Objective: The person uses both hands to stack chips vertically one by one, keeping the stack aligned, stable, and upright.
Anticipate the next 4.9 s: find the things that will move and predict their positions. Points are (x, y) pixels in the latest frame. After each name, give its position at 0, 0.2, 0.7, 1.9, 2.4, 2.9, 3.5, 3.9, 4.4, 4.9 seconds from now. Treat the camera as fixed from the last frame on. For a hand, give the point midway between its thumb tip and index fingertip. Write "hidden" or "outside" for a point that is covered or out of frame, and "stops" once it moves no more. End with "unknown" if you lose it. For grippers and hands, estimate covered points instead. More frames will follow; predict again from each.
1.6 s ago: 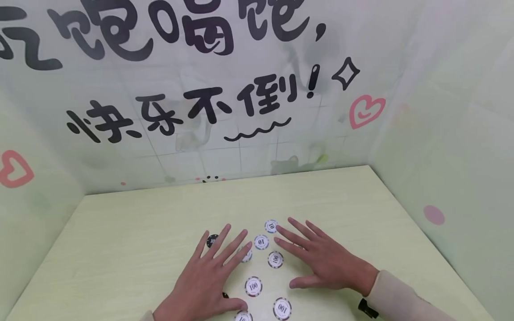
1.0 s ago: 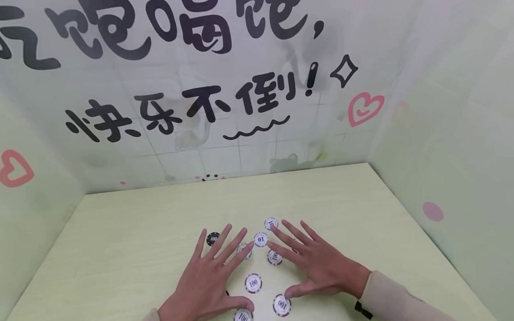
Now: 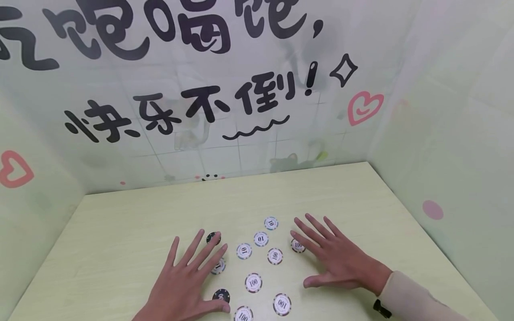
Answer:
black 100 poker chip: (221, 296) (221, 296) (221, 296) (221, 296) (221, 296) (221, 296) (212, 301) stops
left hand: (222, 275) (219, 275) (231, 267) (228, 292) (219, 300) (215, 301) (209, 301) stops
right hand: (290, 256) (292, 254) (283, 254) (266, 263) (254, 270) (238, 285) (242, 282) stops

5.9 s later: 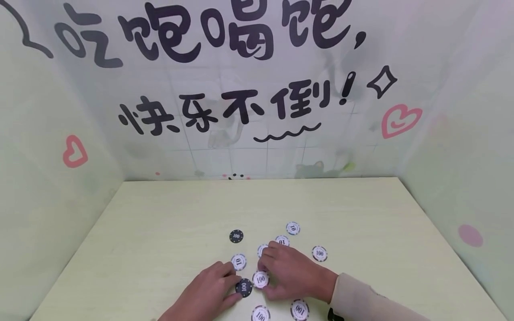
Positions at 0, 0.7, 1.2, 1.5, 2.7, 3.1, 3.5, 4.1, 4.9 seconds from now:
white 100 poker chip: (260, 279) (258, 278) (250, 279) stops
right hand: (255, 279) (253, 278) (245, 279) (242, 280) (274, 285) (286, 295) (288, 304) stops

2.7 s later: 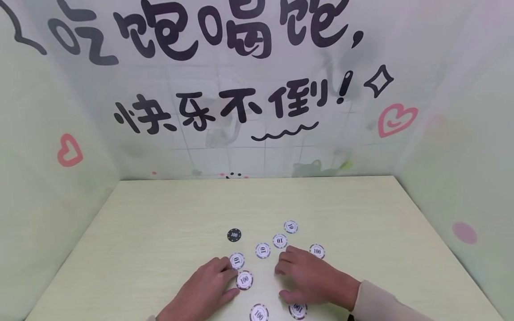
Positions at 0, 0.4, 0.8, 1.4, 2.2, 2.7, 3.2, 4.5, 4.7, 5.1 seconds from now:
white 100 poker chip: (298, 309) (298, 309) (298, 309) (298, 308) (297, 306) (293, 301) (288, 295) (271, 280) (268, 280) (261, 276)
right hand: (272, 283) (284, 294) (286, 303) (292, 306) (289, 304) (287, 299) (283, 294) (266, 280) (263, 279) (256, 276)

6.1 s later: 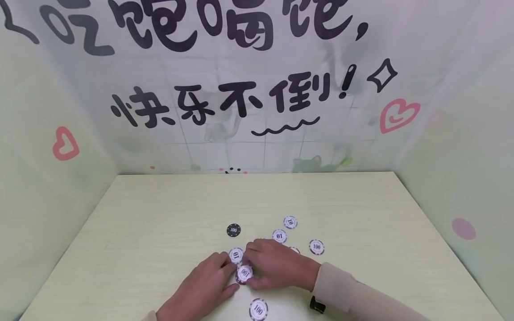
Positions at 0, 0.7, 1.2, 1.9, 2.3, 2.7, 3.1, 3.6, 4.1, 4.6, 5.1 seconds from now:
right hand: (240, 273) (238, 274) (242, 274) (254, 283) (256, 303) (256, 308) (255, 309) (251, 311) (249, 310) (250, 306) (251, 303)

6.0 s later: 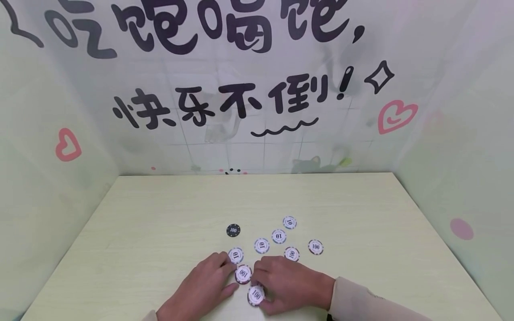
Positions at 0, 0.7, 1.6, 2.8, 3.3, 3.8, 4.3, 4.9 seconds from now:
white 100 poker chip: (255, 295) (251, 283) (243, 274) stops
left hand: (229, 275) (229, 273) (229, 274) (222, 259) (227, 255) (225, 257) (225, 256) (228, 265)
right hand: (249, 293) (246, 282) (237, 272) (243, 273) stops

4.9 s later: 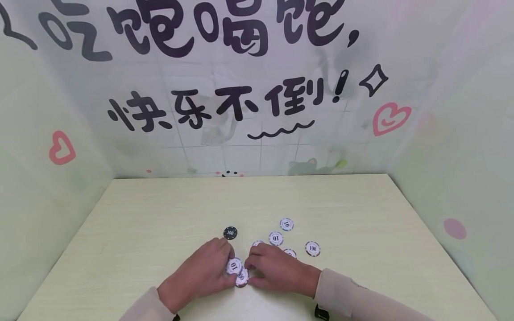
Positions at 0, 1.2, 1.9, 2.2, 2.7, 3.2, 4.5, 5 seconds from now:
white 10 poker chip: (234, 266) (240, 275) stops
black 100 poker chip: (230, 233) (230, 233) (230, 233) (230, 233) (231, 233) (232, 233) (229, 241) (231, 244)
left hand: (225, 268) (232, 275) (231, 262) (230, 254) (232, 242) (226, 232) (217, 243) (221, 245)

